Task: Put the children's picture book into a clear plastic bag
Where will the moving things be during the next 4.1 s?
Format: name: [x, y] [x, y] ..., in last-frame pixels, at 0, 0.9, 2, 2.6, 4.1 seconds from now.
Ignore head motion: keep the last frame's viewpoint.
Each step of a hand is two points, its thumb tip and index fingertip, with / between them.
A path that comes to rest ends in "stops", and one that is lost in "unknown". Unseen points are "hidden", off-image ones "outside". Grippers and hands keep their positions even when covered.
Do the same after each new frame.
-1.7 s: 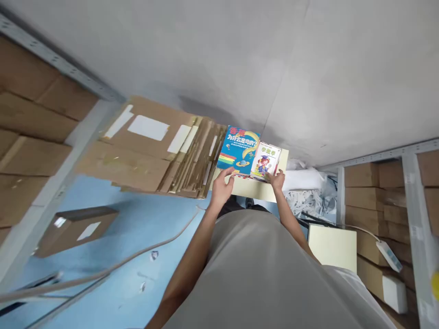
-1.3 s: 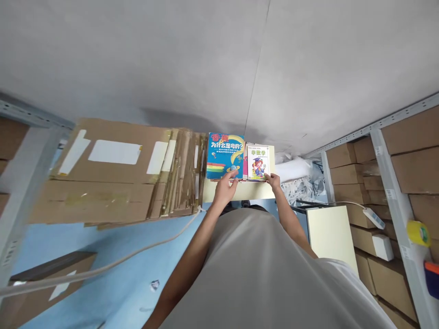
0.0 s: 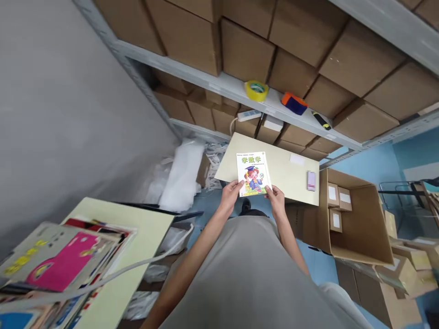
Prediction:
white children's picture book with cartoon graduate: [253, 174] [273, 157] [278, 154] [270, 149] [283, 150]
left hand: [245, 181]/[245, 181] [265, 159]/[260, 160] [271, 157]/[264, 153] [268, 154]/[262, 156] [281, 167]/[283, 162]
right hand: [265, 186]/[263, 186] [284, 156]/[277, 157] [292, 154]/[281, 158] [288, 155]/[283, 154] [286, 155]/[279, 157]

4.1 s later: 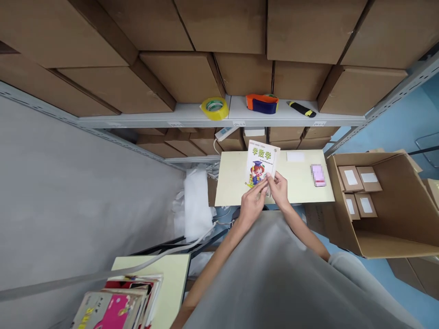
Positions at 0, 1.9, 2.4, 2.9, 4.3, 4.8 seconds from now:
white children's picture book with cartoon graduate: [261, 166] [276, 173] [256, 169] [252, 168] [255, 173] [261, 176]
left hand: [264, 187]/[267, 179] [281, 189]/[279, 177] [254, 170]/[254, 169] [252, 175]/[251, 169] [240, 176]/[242, 182] [268, 183]/[269, 171]
right hand: [264, 174]/[261, 173] [264, 174]/[259, 179] [254, 179]/[253, 172] [257, 178]/[253, 168] [268, 175]/[268, 181] unknown

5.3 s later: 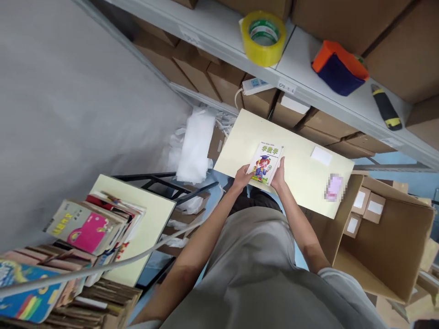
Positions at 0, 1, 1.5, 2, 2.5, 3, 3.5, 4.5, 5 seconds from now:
white children's picture book with cartoon graduate: [265, 164] [246, 137] stops
translucent white plastic wrapping sheet: hidden [175, 160] [175, 160] [172, 157] [149, 138] [190, 132] [258, 152] [258, 154] [269, 147]
left hand: [257, 170]/[252, 166] [186, 159]/[184, 160] [182, 156]/[179, 156] [171, 158]/[171, 159] [151, 144]/[150, 143] [208, 156]/[208, 141] [257, 167]/[262, 167] unknown
right hand: [281, 153]/[262, 157] [191, 149]/[195, 151] [178, 163]/[183, 169] [180, 169]/[184, 175] [150, 141]/[161, 142] [214, 132]/[216, 141] [281, 158]/[284, 161] [262, 167]/[263, 163] [266, 162]/[267, 158]

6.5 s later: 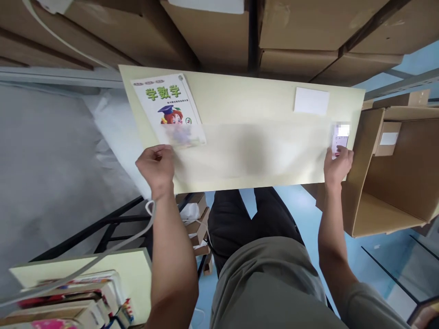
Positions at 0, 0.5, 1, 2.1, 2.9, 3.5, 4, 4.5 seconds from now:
white children's picture book with cartoon graduate: [170, 111] [170, 111] hidden [211, 154] [210, 154] [212, 154] [221, 152] [249, 147]
translucent white plastic wrapping sheet: [254, 152] [226, 152] [211, 157] [211, 157] [216, 158] [250, 156] [277, 156] [289, 145]
left hand: [167, 151]/[168, 147] [157, 149]/[153, 144] unknown
right hand: [330, 148]/[332, 148] [193, 151]/[191, 145] [200, 152]/[194, 146] [220, 153]/[232, 160] [227, 152]/[233, 150] [227, 151]/[229, 142] [233, 153]/[229, 148] [259, 144]/[260, 155]

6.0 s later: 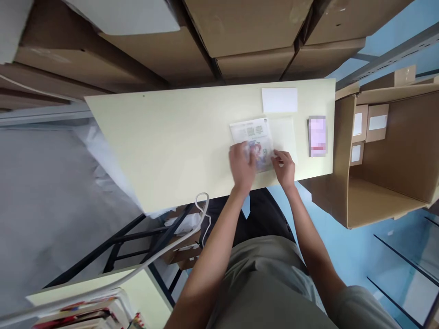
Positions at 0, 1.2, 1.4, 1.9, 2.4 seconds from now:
white children's picture book with cartoon graduate: [252, 145] [245, 146] [244, 149] [193, 152] [144, 137]
translucent white plastic wrapping sheet: [264, 144] [247, 146] [244, 149] [192, 153] [150, 137]
left hand: [253, 150]/[249, 144] [248, 151]/[246, 145] [225, 158]/[220, 151] [177, 159]/[172, 153] [124, 151]/[124, 142]
right hand: [274, 156]/[271, 151] [263, 153]/[262, 148] [261, 152]/[260, 150] [210, 157]/[214, 154] [172, 150]/[175, 139]

